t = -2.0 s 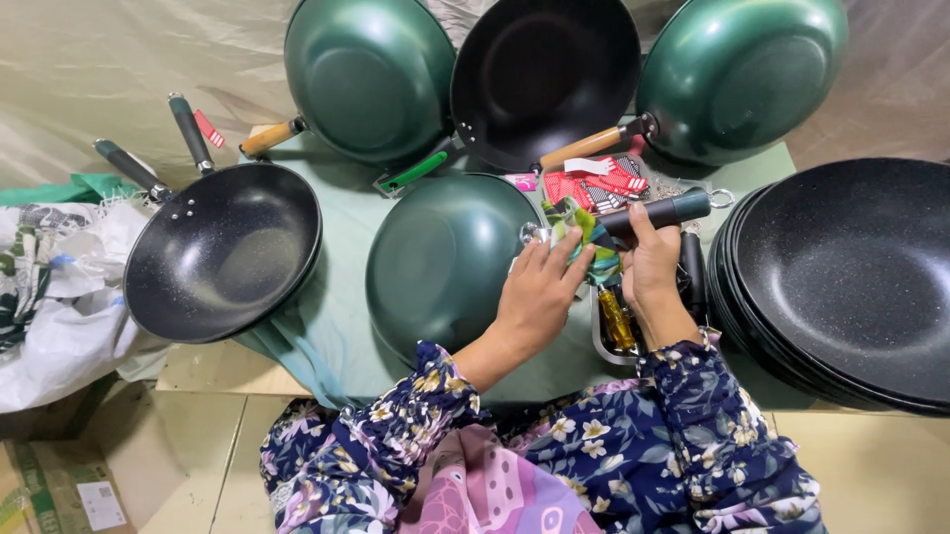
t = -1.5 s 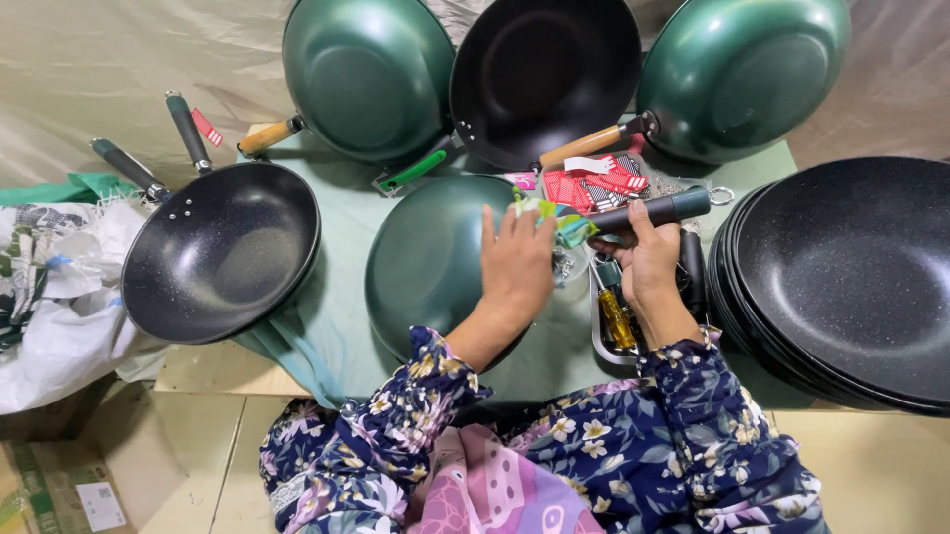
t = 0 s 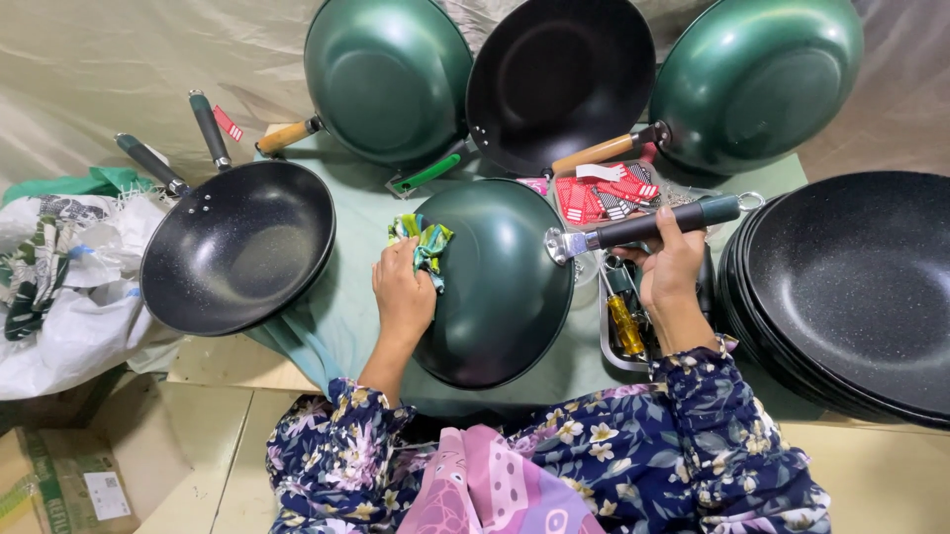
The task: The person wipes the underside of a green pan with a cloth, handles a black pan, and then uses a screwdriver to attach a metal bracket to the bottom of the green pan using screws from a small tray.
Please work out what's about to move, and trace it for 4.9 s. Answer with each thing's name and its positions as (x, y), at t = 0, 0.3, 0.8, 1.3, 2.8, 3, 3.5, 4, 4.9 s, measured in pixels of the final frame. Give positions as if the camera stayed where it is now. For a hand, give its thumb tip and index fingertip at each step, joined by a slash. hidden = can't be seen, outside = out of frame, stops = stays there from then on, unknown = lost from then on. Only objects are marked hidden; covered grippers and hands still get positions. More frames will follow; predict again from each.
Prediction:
green patterned cloth: (420, 245) (446, 245) (485, 234) (450, 229) (455, 236) (456, 236) (464, 242) (469, 251) (458, 246)
left hand: (414, 278)/(418, 240) (456, 280)/(446, 243) (488, 267)/(485, 233) (455, 258)/(453, 227) (462, 268)/(457, 234) (462, 269)/(458, 236) (485, 277)/(466, 239) (488, 283)/(470, 250) (469, 275)/(460, 244)

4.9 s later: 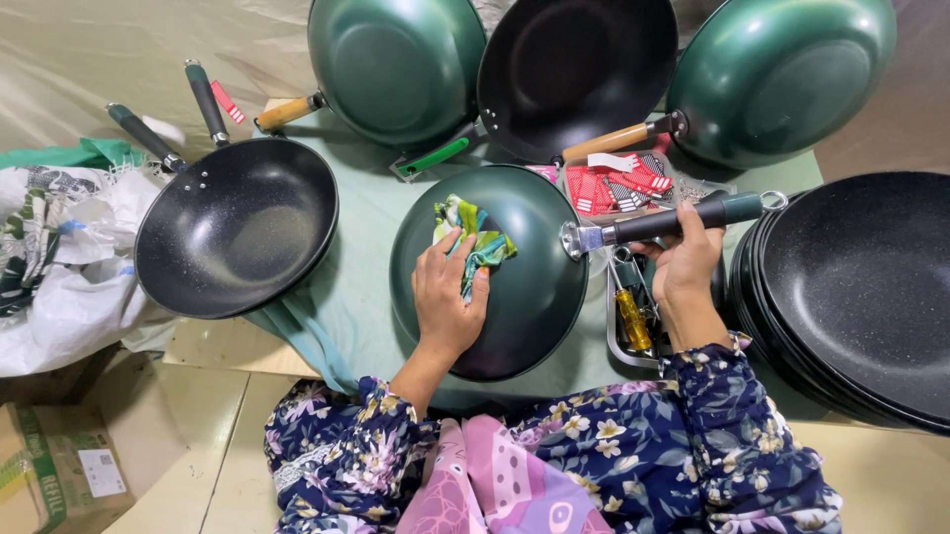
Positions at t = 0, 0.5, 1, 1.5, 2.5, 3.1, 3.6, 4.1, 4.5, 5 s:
green wok with dark handle: (488, 271) (490, 271) (491, 272) (495, 273) (499, 281) (502, 286) (503, 292) (504, 308) stops
green patterned cloth: (472, 237) (475, 237) (498, 238) (501, 175) (465, 287) (572, 206) (474, 188) (419, 242) (402, 293) (484, 333)
left hand: (483, 268)/(474, 235) (486, 268)/(477, 235) (508, 276)/(503, 238) (499, 192)/(501, 175) (472, 324)/(469, 289) (566, 218)/(562, 205) (471, 191)/(464, 191) (411, 251)/(412, 250) (396, 320)/(400, 294) (489, 379)/(486, 343)

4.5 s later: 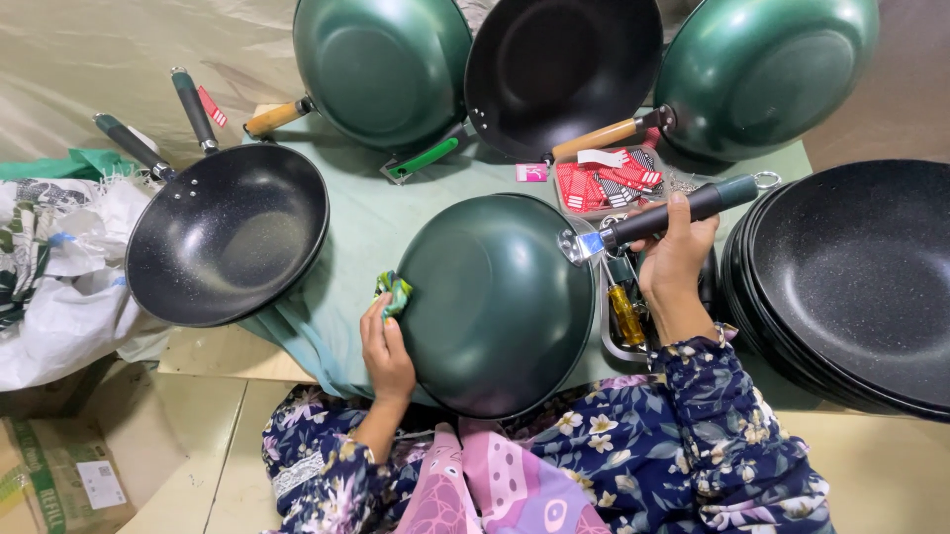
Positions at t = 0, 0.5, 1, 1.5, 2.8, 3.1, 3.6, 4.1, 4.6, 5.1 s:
green wok with dark handle: (494, 304) (496, 306) (488, 292) (486, 290) (421, 271) (415, 264) (461, 256) (465, 241) (475, 240) (306, 243)
green patterned cloth: (392, 292) (470, 332) (513, 271) (457, 308) (326, 335) (330, 323) (399, 397) (400, 406) (363, 411) (318, 418)
left hand: (386, 319)/(390, 294) (479, 375)/(475, 339) (524, 308)/(521, 270) (514, 355)/(469, 295) (394, 356)/(354, 318) (378, 347)/(351, 315) (388, 353)/(378, 336) (362, 356)/(405, 323) (425, 366)/(389, 335) (253, 373)/(230, 355)
right hand: (678, 193)/(694, 201) (683, 198)/(694, 200) (683, 199)/(699, 205) (688, 199)/(711, 202) (545, 212)/(607, 177) (503, 184)/(557, 137) (563, 246)/(586, 226) (576, 234)/(574, 231) (593, 233)/(597, 224) (441, 210)/(450, 195)

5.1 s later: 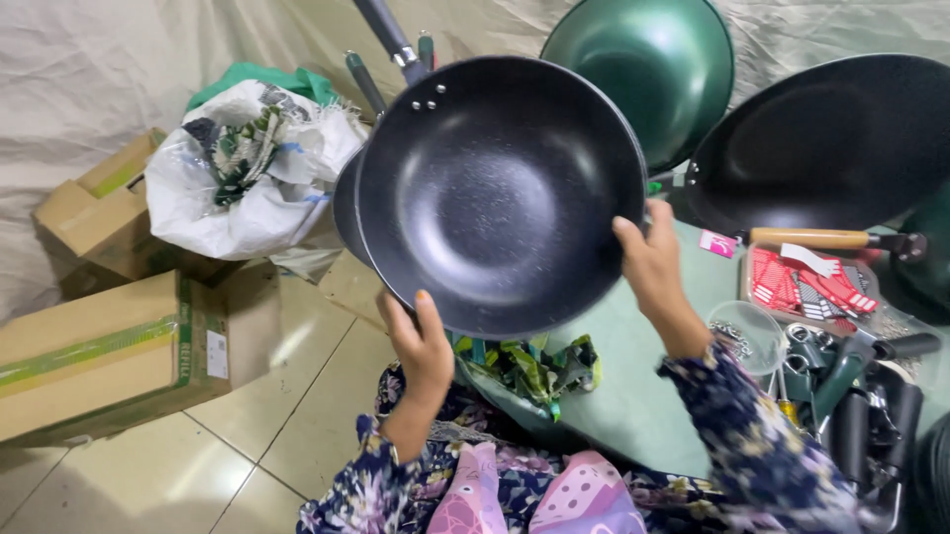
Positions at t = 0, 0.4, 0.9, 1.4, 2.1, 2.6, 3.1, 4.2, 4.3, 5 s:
green wok with dark handle: (500, 197) (427, 185) (420, 195) (430, 173) stops
green patterned cloth: (531, 368) (531, 368) (531, 368) (511, 340) (686, 365) (664, 339) stops
left hand: (420, 293)/(406, 270) (369, 252)/(331, 233) (364, 263)/(326, 245) (481, 345)/(445, 310) (663, 382)/(682, 365) (938, 426)/outside outside outside outside outside
right hand: (625, 214)/(638, 203) (525, 187)/(528, 188) (511, 196)/(521, 183) (503, 367)/(508, 310) (685, 378)/(692, 353) outside (927, 441)/(929, 448) (949, 440)/outside (934, 439)/(949, 440) outside

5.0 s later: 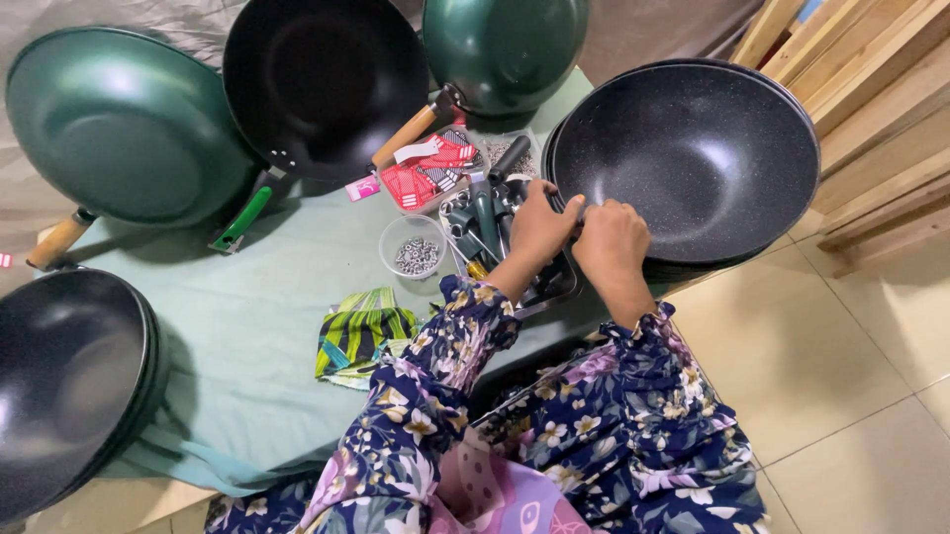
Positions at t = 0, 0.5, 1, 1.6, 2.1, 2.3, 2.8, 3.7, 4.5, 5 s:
handleless green wok with black interior: (686, 163) (689, 164) (685, 167) (675, 168) (653, 156) (643, 138) (423, 176) (269, 337) (250, 339) (250, 341)
left hand: (581, 199)/(555, 192) (573, 202)/(547, 185) (568, 196)/(540, 186) (578, 200)/(562, 210) (567, 198)/(562, 218) (551, 207)/(549, 230) (412, 300)/(424, 320) (346, 401)/(378, 402) (347, 389)/(380, 390) (380, 403)/(382, 391)
right hand: (586, 230)/(590, 229) (591, 233)/(589, 230) (588, 227)/(584, 226) (571, 219)/(559, 236) (599, 222)/(575, 234) (582, 227)/(563, 239) (459, 296)/(459, 318) (381, 355)/(392, 374) (370, 335)/(383, 328) (390, 308)/(388, 302)

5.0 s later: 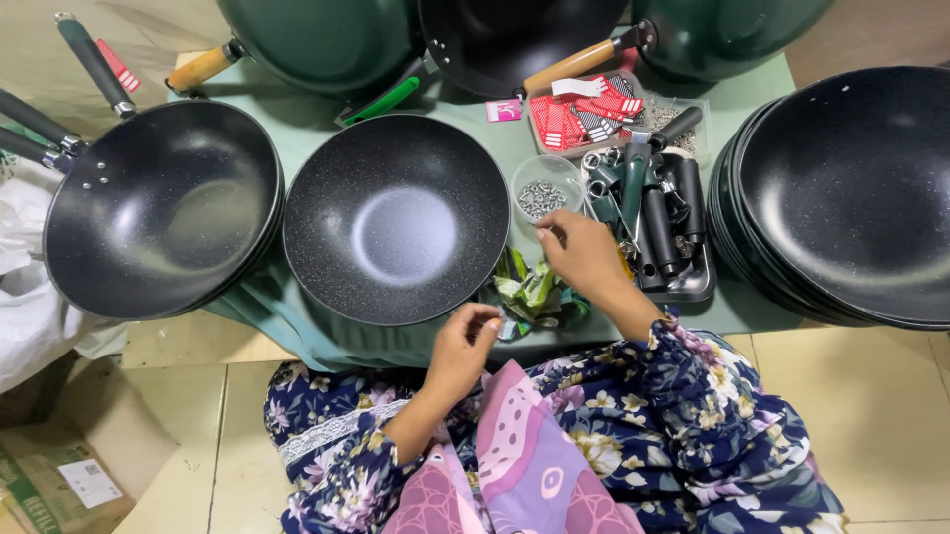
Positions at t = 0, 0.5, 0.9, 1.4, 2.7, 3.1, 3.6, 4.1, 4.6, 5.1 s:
handleless green wok with black interior: (396, 220) (394, 221) (399, 228) (382, 200) (474, 196) (463, 190) (453, 188) (436, 180) stops
left hand: (499, 323)/(501, 312) (412, 326)/(420, 316) (413, 312)/(417, 314) (404, 310)/(333, 293) (476, 282)/(485, 287) (457, 274)/(468, 286) (450, 264)/(464, 279) (403, 261)/(415, 251) (427, 265)/(418, 246) (436, 268)/(416, 247)
right hand: (543, 233)/(537, 226) (509, 271)/(483, 251) (452, 291)/(460, 298) (445, 287)/(463, 285) (517, 235)/(518, 226) (499, 238)/(500, 234) (478, 256)/(482, 257) (623, 211)/(620, 203) (630, 247)/(614, 238) (629, 250)/(622, 239)

